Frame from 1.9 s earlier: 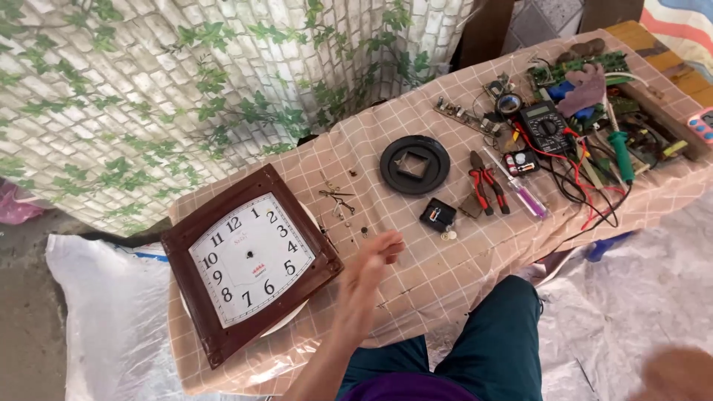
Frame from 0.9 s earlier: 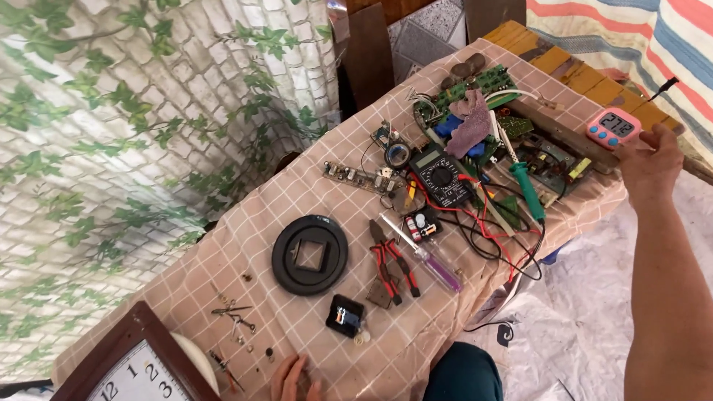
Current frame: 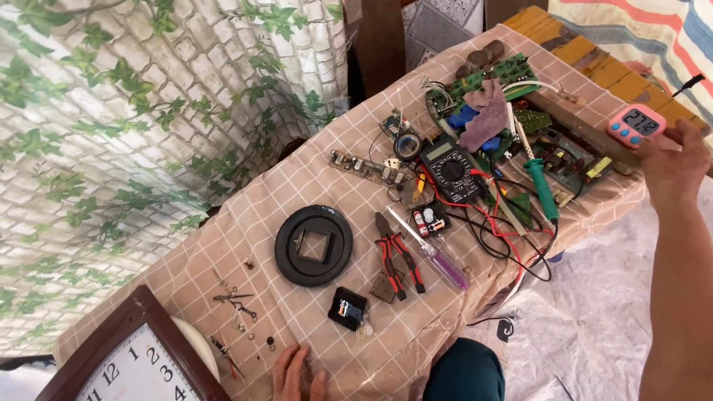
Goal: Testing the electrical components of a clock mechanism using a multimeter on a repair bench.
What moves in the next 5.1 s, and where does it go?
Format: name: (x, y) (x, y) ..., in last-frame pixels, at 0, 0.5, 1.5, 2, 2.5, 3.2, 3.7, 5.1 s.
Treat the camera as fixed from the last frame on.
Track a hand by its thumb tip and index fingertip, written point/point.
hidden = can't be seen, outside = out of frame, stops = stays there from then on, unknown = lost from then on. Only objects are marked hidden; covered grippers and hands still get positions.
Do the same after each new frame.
round black plastic cover: (313, 245) (313, 245) (313, 245) (315, 245) (316, 253) (316, 317) (317, 313) (321, 310)
square black clock movement: (348, 309) (348, 309) (348, 309) (346, 309) (352, 316) (332, 312) (329, 309) (328, 306)
left hand: (319, 370)/(304, 347) (314, 381)/(301, 354) (289, 324)/(276, 291) (306, 291)/(302, 276) (306, 296)/(305, 283) (302, 366)/(291, 347) (304, 342)/(290, 316) (310, 335)/(293, 314)
right hand: (640, 139)/(678, 121) (568, 302)/(569, 292) (355, 386)/(351, 367) (328, 350)/(335, 308) (338, 347)/(340, 309) (320, 341)/(318, 300) (321, 335)/(313, 293) (329, 317)/(321, 305)

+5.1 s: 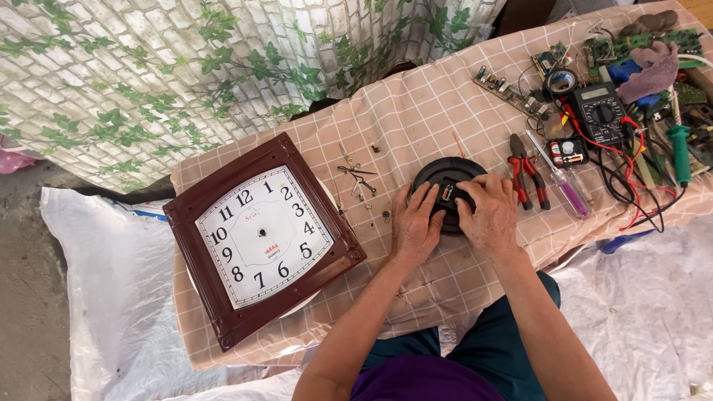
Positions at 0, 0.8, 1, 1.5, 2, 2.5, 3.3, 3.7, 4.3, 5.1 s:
right hand: (460, 201)/(460, 187) (456, 203)/(457, 189) (457, 203)/(457, 188) (450, 198)/(450, 189) (450, 197)/(449, 187) (463, 205)/(463, 192) (574, 205)/(572, 196) (636, 192)/(635, 182) (618, 134)/(624, 124) (599, 131)/(596, 133)

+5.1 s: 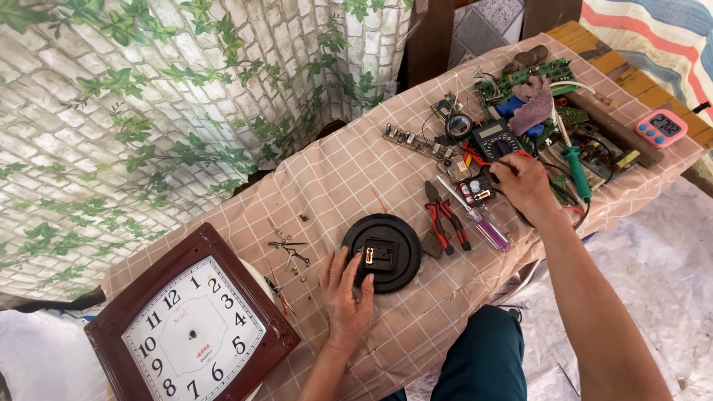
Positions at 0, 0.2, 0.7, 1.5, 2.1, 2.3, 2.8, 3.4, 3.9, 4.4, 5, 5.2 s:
red multimeter probe: (486, 165) (489, 162) (462, 214) (451, 241) (436, 266) (436, 267) (445, 265) (480, 169) stops
black multimeter probe: hidden (504, 161) (449, 188) (433, 220) (420, 246) (421, 251) (430, 243) (465, 134) (467, 129) stops
left hand: (369, 274)/(360, 255) (388, 273)/(381, 253) (442, 197)/(444, 197) (451, 241)/(446, 223) (429, 262)/(438, 261) (428, 262)/(438, 262) (439, 252)/(443, 253) (474, 146)/(475, 148) (476, 144)/(479, 146) (478, 142)/(482, 146) (478, 140)/(476, 139) (479, 140)/(477, 138)
right hand: (493, 169)/(492, 171) (498, 168)/(492, 168) (488, 230)/(476, 223) (498, 156)/(499, 145) (500, 154)/(498, 148) (498, 154)/(498, 148) (499, 151)/(500, 144) (497, 152)/(497, 144) (496, 151)/(498, 144) (495, 149)/(496, 143) (498, 152)/(500, 144) (502, 153)/(504, 145)

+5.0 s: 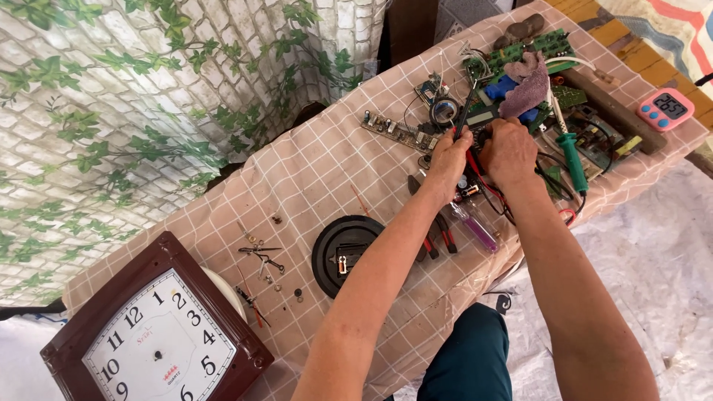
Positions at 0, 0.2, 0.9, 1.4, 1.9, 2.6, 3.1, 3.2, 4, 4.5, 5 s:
round black plastic cover: (352, 256) (352, 256) (352, 256) (352, 256) (352, 256) (352, 256) (352, 256) (352, 256) (357, 259) (347, 230) (342, 232)
black digital multimeter: (486, 130) (486, 132) (486, 131) (484, 135) (486, 133) (486, 146) stops
red multimeter probe: (471, 162) (472, 163) (470, 160) (472, 163) (474, 163) (427, 199) (406, 263) (400, 263) (381, 265) (368, 233) (363, 250)
black multimeter probe: (462, 117) (462, 119) (461, 117) (462, 122) (463, 123) (405, 187) (367, 285) (345, 282) (316, 294) (319, 261) (323, 259)
left hand: (468, 132)/(466, 129) (469, 133)/(466, 129) (468, 131)/(468, 127) (467, 136)/(467, 130) (468, 135)/(467, 131) (429, 195)/(433, 187) (359, 278)/(378, 267) (354, 288)/(364, 273) (326, 304)/(331, 295) (324, 273)/(327, 260) (329, 266)/(316, 245)
right hand: (490, 143)/(492, 134) (494, 145)/(497, 136) (492, 139)/(490, 131) (496, 129)/(494, 135) (497, 131)/(501, 133) (425, 206)/(426, 180) (415, 267)/(405, 255) (411, 269)/(399, 257) (383, 276)/(389, 252) (375, 242)/(375, 232) (372, 257)/(367, 251)

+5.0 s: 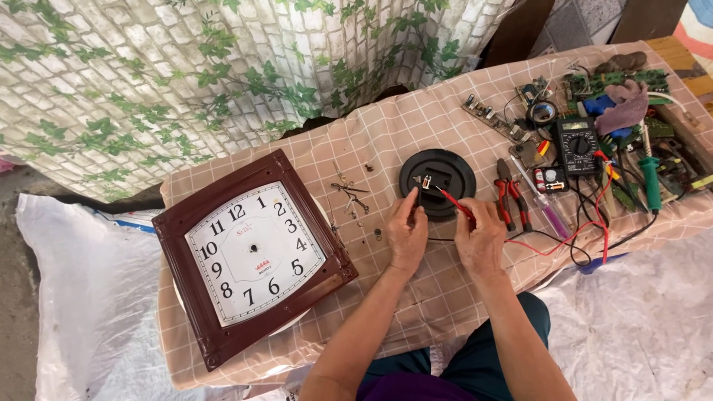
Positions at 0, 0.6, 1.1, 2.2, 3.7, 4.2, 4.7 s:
red multimeter probe: (455, 202) (444, 195) (461, 186) (447, 206) (491, 227) (462, 190) (452, 181)
black multimeter probe: (416, 202) (420, 203) (418, 197) (427, 219) (480, 222) (455, 213) (443, 199)
left hand: (418, 210)/(414, 188) (420, 209)/(419, 189) (424, 210)/(412, 187) (440, 216)/(405, 183) (454, 202)/(417, 178) (439, 206)/(417, 167) (437, 198)/(416, 169)
right hand: (460, 210)/(460, 203) (452, 203)/(451, 197) (467, 195)/(468, 184) (446, 208)/(444, 205) (482, 228)/(488, 209) (458, 219)/(455, 204) (451, 210)/(446, 197)

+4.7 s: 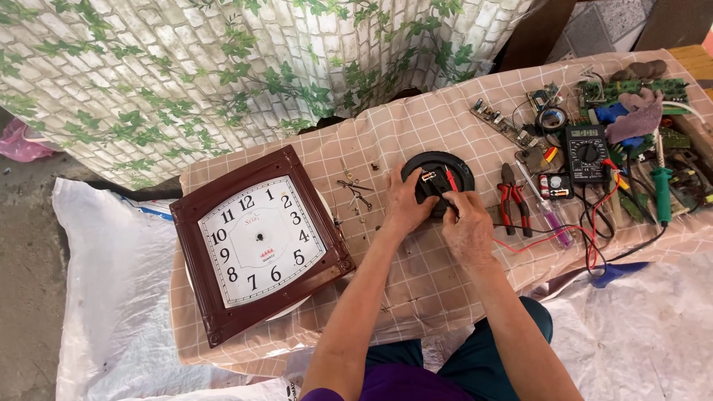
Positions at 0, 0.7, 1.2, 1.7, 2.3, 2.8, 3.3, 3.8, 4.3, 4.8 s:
black multimeter probe: (443, 198) (447, 202) (437, 203) (434, 206) stops
left hand: (438, 197)/(419, 168) (430, 204)/(412, 183) (438, 202)/(439, 210) (435, 200)/(437, 204) (435, 197)/(435, 202) stops
right hand: (451, 210)/(446, 197) (452, 209)/(447, 196) (456, 209)/(444, 198) (465, 196)/(459, 188) (457, 195)/(451, 187) stops

